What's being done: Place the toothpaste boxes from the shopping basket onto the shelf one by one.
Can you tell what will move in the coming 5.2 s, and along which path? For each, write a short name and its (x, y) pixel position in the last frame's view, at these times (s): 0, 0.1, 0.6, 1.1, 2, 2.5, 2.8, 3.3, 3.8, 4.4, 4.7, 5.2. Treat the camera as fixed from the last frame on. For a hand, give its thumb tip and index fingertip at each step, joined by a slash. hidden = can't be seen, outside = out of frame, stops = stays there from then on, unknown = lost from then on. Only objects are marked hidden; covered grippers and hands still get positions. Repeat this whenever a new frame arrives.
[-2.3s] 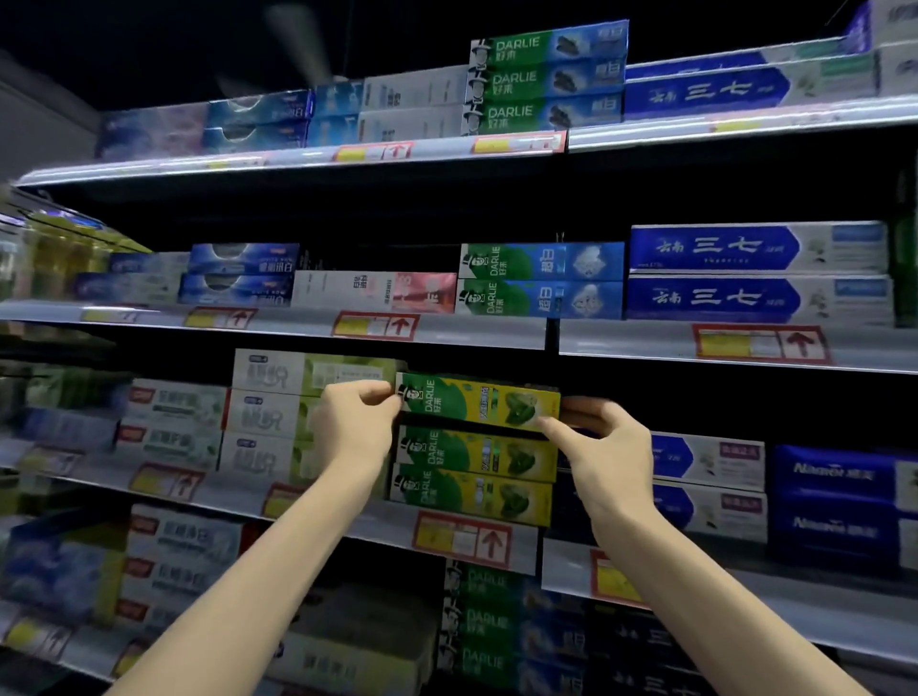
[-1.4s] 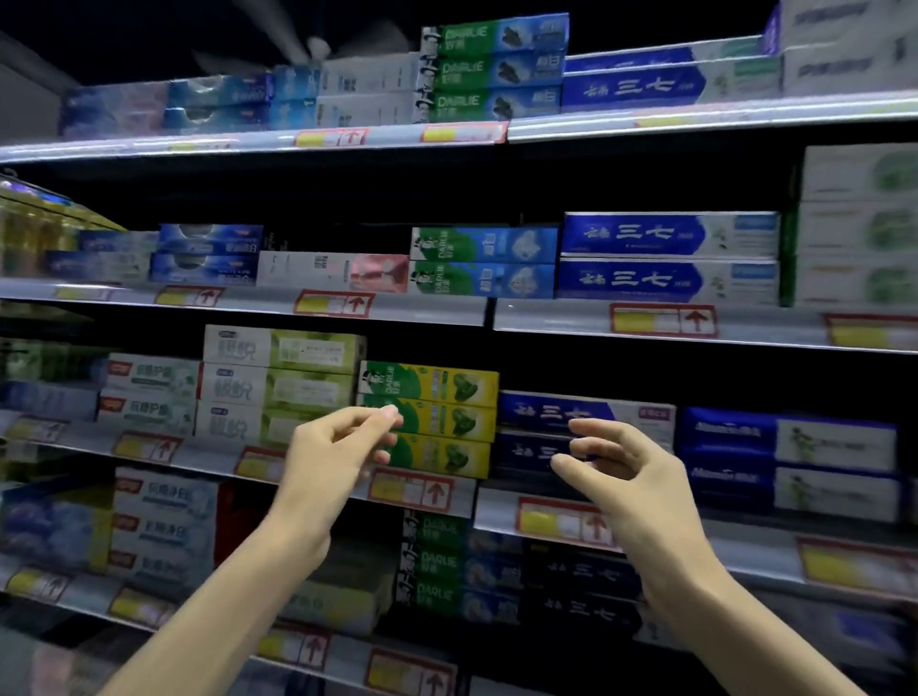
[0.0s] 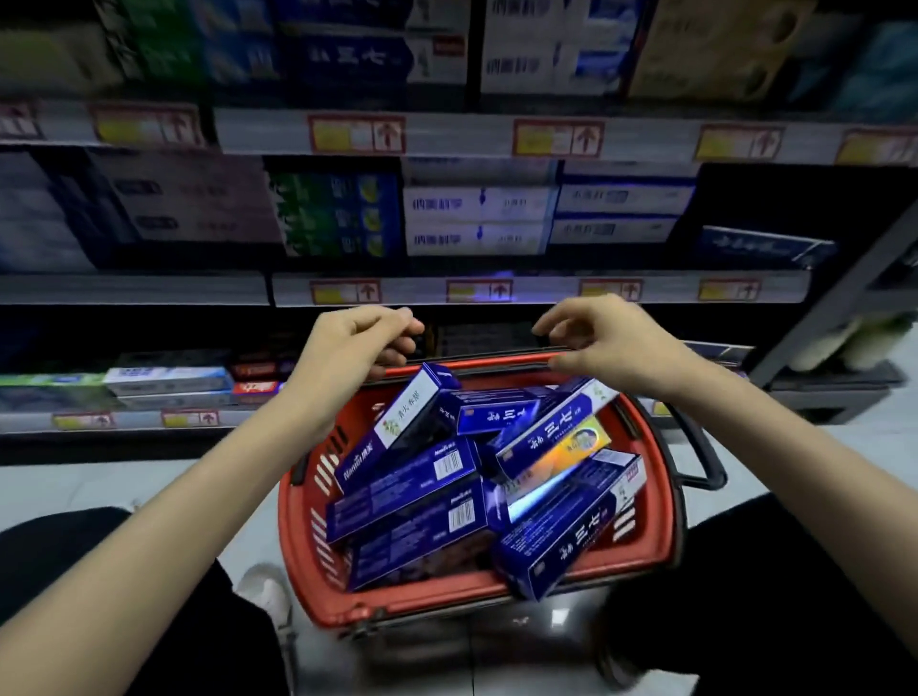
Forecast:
blue and white Sanqi toothpaste box: (555, 426) (555, 426) (559, 424) (559, 388) (517, 312) (464, 283) (426, 236) outside outside outside outside outside
left hand: (403, 312)/(418, 332) (411, 338)/(426, 353) (415, 356)/(432, 367) (388, 353)/(405, 359) (411, 335)/(421, 361) (350, 321)/(353, 304) (293, 248)/(282, 240) outside outside outside outside (321, 71)/(343, 83)
right hand: (548, 363)/(533, 333) (579, 387)/(550, 357) (622, 382)/(585, 353) (606, 371)/(594, 335) (606, 262)/(594, 287) (568, 251)/(548, 255) (535, 247)/(529, 226) outside outside outside outside (531, 75)/(545, 29)

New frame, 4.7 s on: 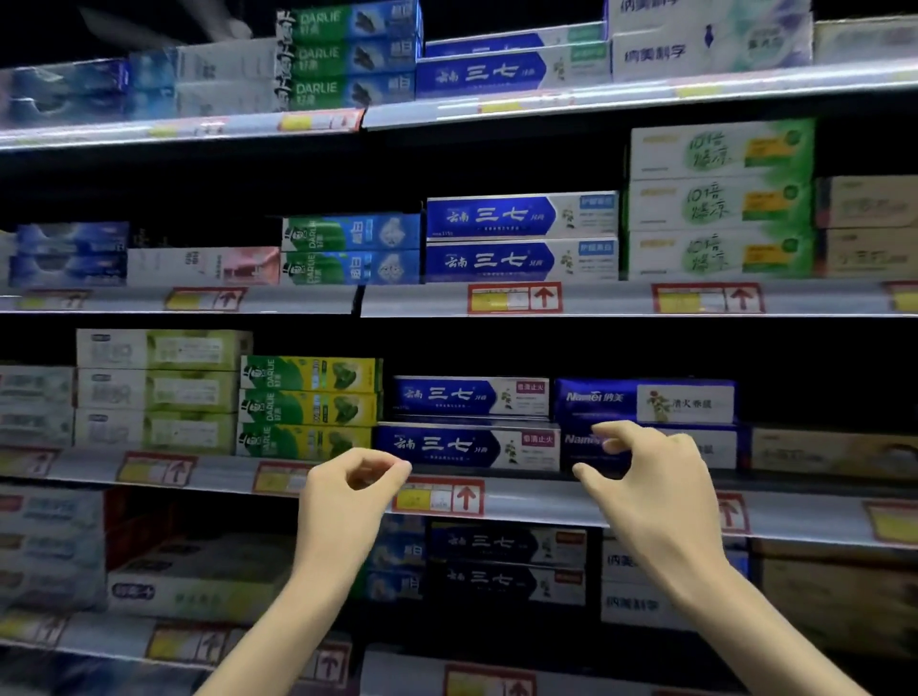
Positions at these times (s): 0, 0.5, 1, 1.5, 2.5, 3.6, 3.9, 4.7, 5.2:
blue and white Sanqi toothpaste box: outside outside outside outside outside outside (506, 665) (486, 417) (474, 388)
left hand: (406, 464)/(407, 468) outside outside outside outside outside outside/(356, 645) (363, 438)/(364, 418) (381, 396)/(373, 385)
right hand: (576, 465)/(595, 424) outside outside outside outside outside (648, 685)/(623, 672) (592, 419)/(590, 404) (561, 392)/(565, 380)

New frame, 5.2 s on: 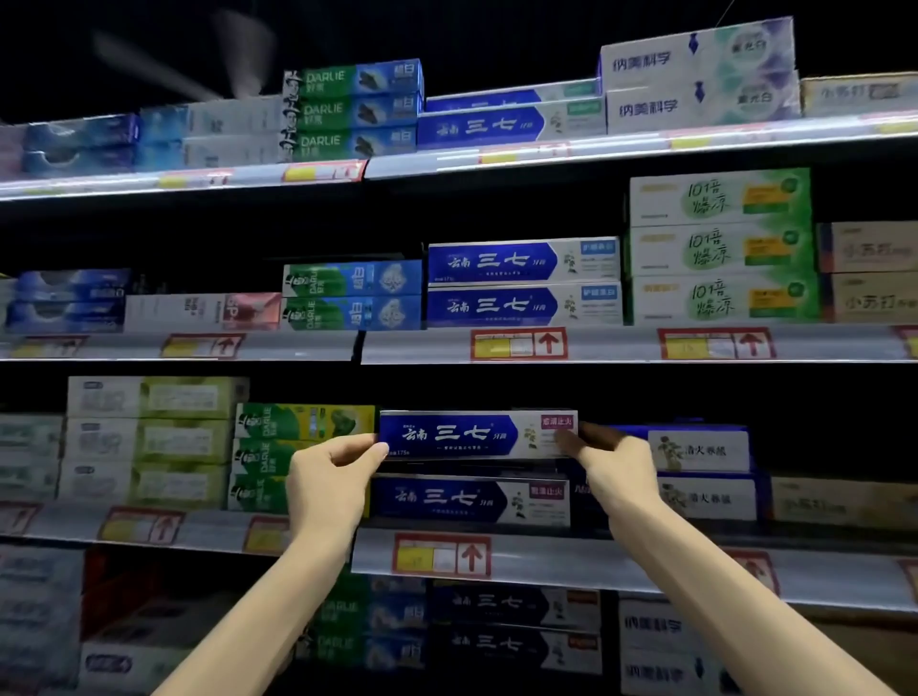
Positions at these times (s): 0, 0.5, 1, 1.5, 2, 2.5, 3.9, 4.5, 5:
left hand: (382, 446)/(373, 434) (372, 481)/(372, 476) (462, 621)/(499, 631) outside unknown
right hand: (569, 440)/(573, 425) (584, 473)/(602, 442) (702, 679)/(694, 614) outside unknown

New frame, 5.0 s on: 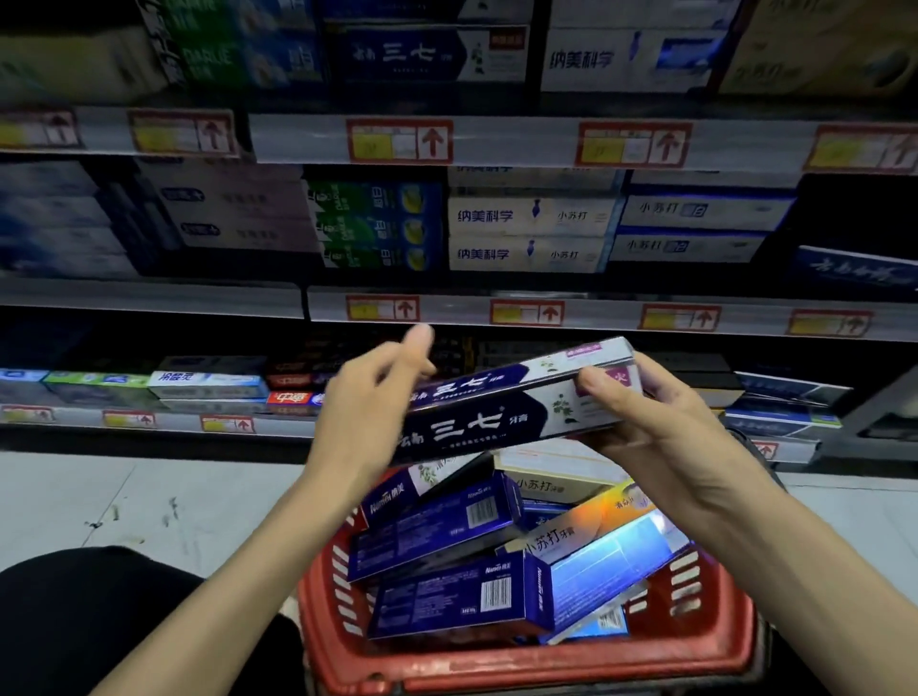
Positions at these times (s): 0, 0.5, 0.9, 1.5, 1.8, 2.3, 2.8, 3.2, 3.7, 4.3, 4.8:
blue and white Sanqi toothpaste box: (509, 402) (494, 316) (436, 291) outside hidden outside outside outside outside outside hidden
left hand: (418, 326)/(436, 378) (348, 321)/(367, 311) (284, 311)/(319, 320) outside outside outside outside outside outside outside (534, 326)/(550, 336)
right hand: (584, 386)/(568, 366) (629, 311)/(603, 302) (601, 289)/(566, 283) outside unknown

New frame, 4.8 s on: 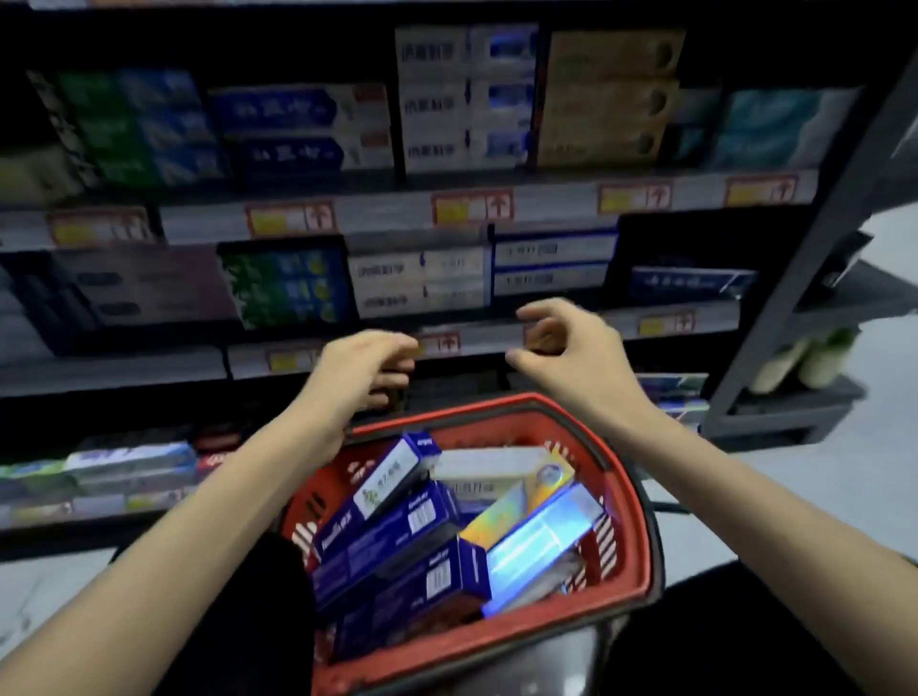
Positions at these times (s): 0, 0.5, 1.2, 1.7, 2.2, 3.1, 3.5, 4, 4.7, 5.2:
blue Namei toothpaste box: (376, 491) (386, 480) (436, 462) (430, 342) (454, 384) (529, 378) (505, 360) (503, 318) (492, 124) outside
left hand: (403, 342)/(419, 349) (384, 486)/(380, 459) (451, 489)/(442, 457) (430, 340)/(430, 338) (458, 361)/(448, 356) (425, 358)/(444, 382) (398, 336)/(414, 344) (391, 314)/(395, 306) (334, 147)/(326, 129) outside
right hand: (509, 355)/(518, 319) (575, 491)/(580, 452) (671, 585)/(649, 521) (557, 382)/(556, 396) (499, 385)/(493, 410) (594, 355)/(588, 380) (583, 346)/(583, 349) (589, 306)/(575, 333) (626, 119)/(599, 133) outside

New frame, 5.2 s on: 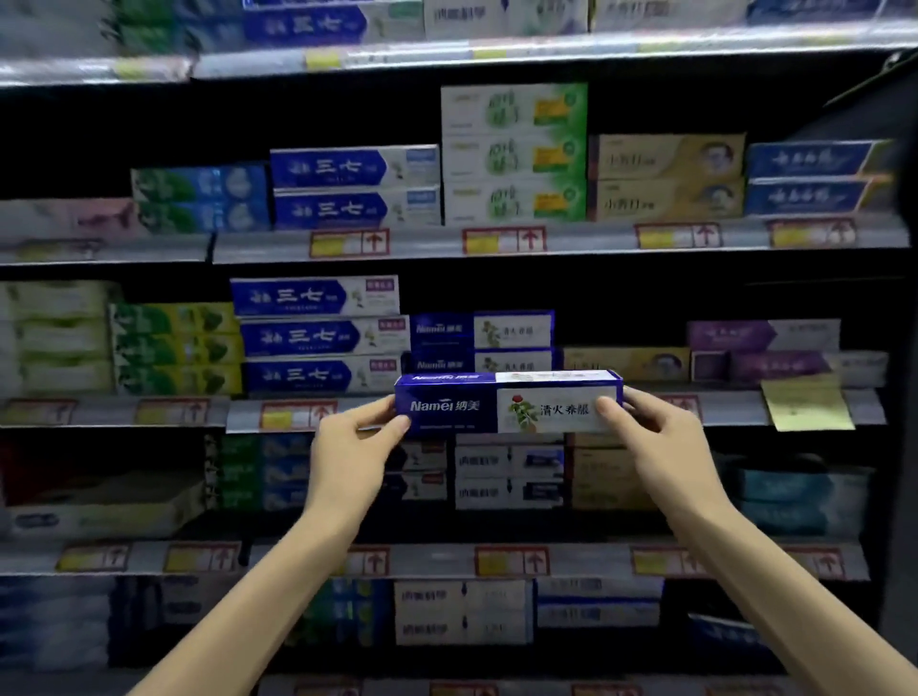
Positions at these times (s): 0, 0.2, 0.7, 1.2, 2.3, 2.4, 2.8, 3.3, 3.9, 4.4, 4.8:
blue Namei toothpaste box: (508, 403) (503, 369) (495, 372) (491, 370) hidden hidden hidden hidden hidden hidden hidden
left hand: (405, 418)/(403, 390) (409, 375)/(404, 358) (412, 368)/(405, 372) (411, 356)/(411, 364) outside outside outside outside outside outside outside
right hand: (601, 396)/(597, 380) (584, 364)/(583, 352) (568, 366)/(576, 378) (579, 358)/(598, 347) outside outside outside outside outside outside outside

